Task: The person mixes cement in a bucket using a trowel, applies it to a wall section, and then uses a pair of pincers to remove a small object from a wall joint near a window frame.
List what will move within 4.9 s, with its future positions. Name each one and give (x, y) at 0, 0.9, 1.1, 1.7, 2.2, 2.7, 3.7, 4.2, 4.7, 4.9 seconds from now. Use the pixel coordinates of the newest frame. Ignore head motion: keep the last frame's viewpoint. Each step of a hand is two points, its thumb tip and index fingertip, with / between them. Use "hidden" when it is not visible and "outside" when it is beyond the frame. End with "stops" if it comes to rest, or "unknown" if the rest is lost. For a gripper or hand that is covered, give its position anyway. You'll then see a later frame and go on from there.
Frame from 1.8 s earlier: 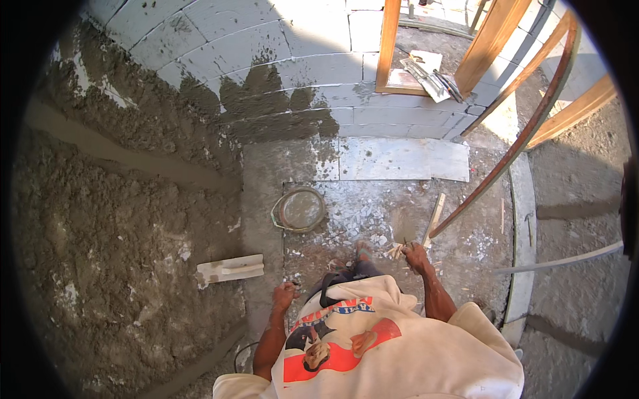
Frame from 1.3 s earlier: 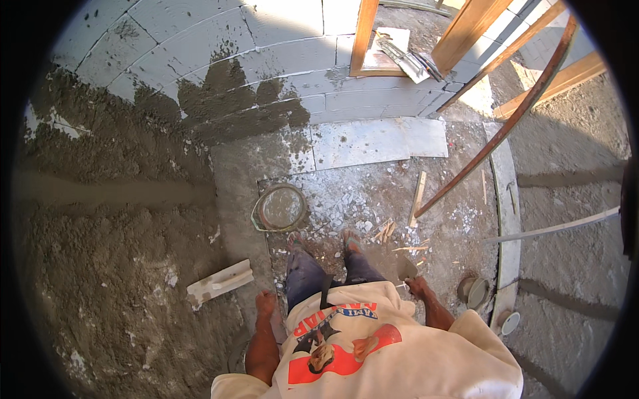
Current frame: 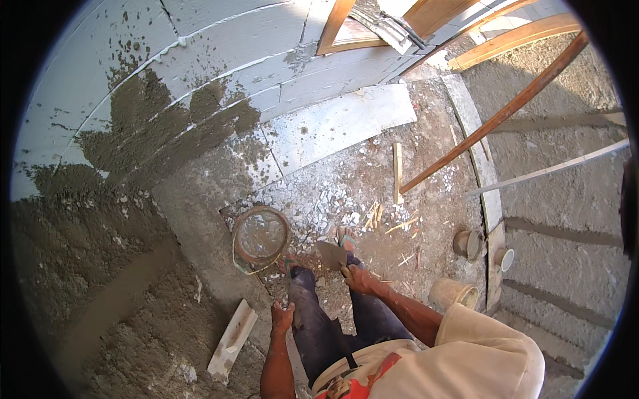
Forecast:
pointed cement trowel: (334, 258) (261, 220) stops
metal pincers with black and orange handles: (403, 30) (403, 30) (403, 30) (403, 30) (402, 27) (360, 87) (336, 78) (333, 76) (326, 71) (337, 78)
left hand: (289, 302)/(279, 299) (329, 269)/(328, 267) (324, 263)/(323, 265) (333, 253)/(325, 253) (373, 233)/(362, 236) (348, 93)/(346, 96) (333, 76)/(327, 81) (332, 74)/(330, 81) (331, 71)/(334, 82) (354, 91)/(355, 100)
right hand: (345, 279)/(351, 274) (453, 236)/(452, 230) (441, 220)/(440, 212) (413, 46)/(411, 38) (407, 45)/(407, 44) (370, 107)/(367, 101) (343, 104)/(341, 99) (339, 100)/(341, 97) (332, 92)/(331, 95) (361, 110)/(354, 106)

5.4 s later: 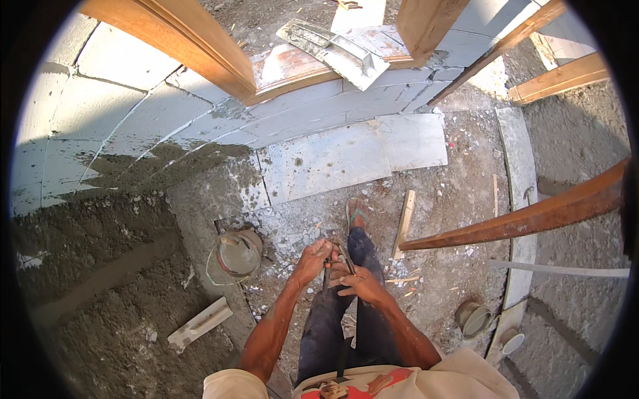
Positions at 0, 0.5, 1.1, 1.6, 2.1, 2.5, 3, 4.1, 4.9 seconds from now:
metal pincers with black and orange handles: (337, 261) (312, 195) (278, 125) (281, 124) (278, 117) (283, 186) (323, 230) (330, 158) (310, 123)
left hand: (331, 242)/(336, 253) (310, 195)/(314, 190) (278, 126)/(283, 120) (283, 128)/(290, 124) (285, 122)/(287, 117) (289, 191)/(281, 194) (301, 251)/(301, 250) (298, 195)/(294, 187) (285, 148)/(272, 129)
right hand: (344, 277)/(335, 268) (326, 221)/(321, 201) (288, 150)/(289, 127) (287, 142)/(295, 127) (280, 131)/(285, 123) (279, 205)/(277, 207) (322, 244)/(319, 242) (333, 174)/(329, 164) (311, 142)/(308, 130)

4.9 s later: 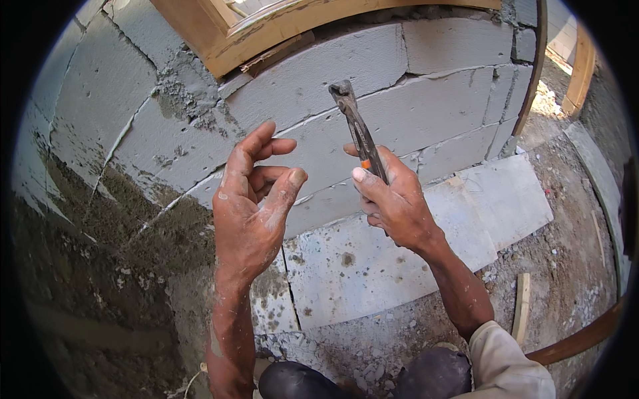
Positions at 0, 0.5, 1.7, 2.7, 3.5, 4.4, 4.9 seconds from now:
metal pincers with black and orange handles: (358, 132) (318, 104) (307, 86) (292, 87) (340, 162) (334, 117) (276, 114)
left hand: (297, 177)/(270, 135) (337, 347)/(333, 315) (325, 334)/(321, 322) (322, 333)/(318, 322) (326, 333)/(322, 321) (316, 334)/(308, 327) (303, 334)/(296, 330)
right hand: (365, 172)/(357, 158) (307, 148)/(332, 138) (298, 123)/(321, 122) (291, 122)/(317, 123) (314, 170)/(340, 177) (286, 134)/(283, 125) (251, 136)/(245, 140)

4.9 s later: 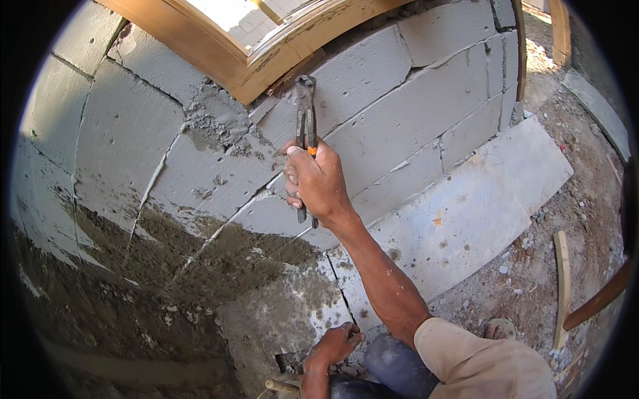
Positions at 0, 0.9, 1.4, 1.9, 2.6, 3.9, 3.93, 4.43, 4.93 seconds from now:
metal pincers with black and orange handles: (306, 130) (416, 240) (361, 136) (343, 101) (323, 91) (432, 173) (440, 187) (482, 228) (354, 133)
left hand: (363, 335)/(355, 334) (399, 338)/(398, 329) (397, 337)/(390, 331) (398, 337)/(390, 330) (396, 335)/(389, 329) (394, 344)/(386, 338) (394, 343)/(386, 337) (395, 343)/(392, 336) (380, 343)/(374, 338)
right hand: (287, 154)/(281, 159) (430, 258)/(429, 240) (385, 154)/(401, 141) (370, 95)/(380, 80) (357, 103)/(366, 87) (454, 194)/(457, 183) (460, 208)/(462, 196) (477, 241)/(471, 238) (356, 136)/(322, 158)

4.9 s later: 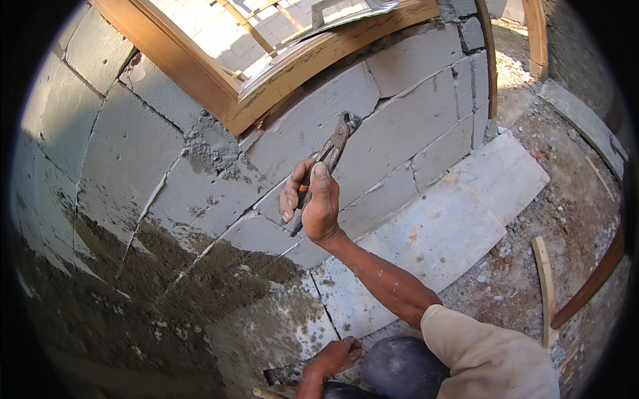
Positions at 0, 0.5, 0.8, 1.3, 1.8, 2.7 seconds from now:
metal pincers with black and orange handles: (327, 160) (275, 159) (271, 165) (421, 258) (502, 242) (491, 244)
left hand: (363, 352)/(357, 349) (365, 346)/(357, 344) (366, 347)/(359, 346) (375, 351)/(370, 347) (402, 356)/(402, 348) outside
right hand: (327, 162)/(300, 182) (280, 152)/(262, 182) (281, 153)/(261, 186) (420, 292)/(424, 291) (503, 282)/(515, 258) outside/(530, 394)

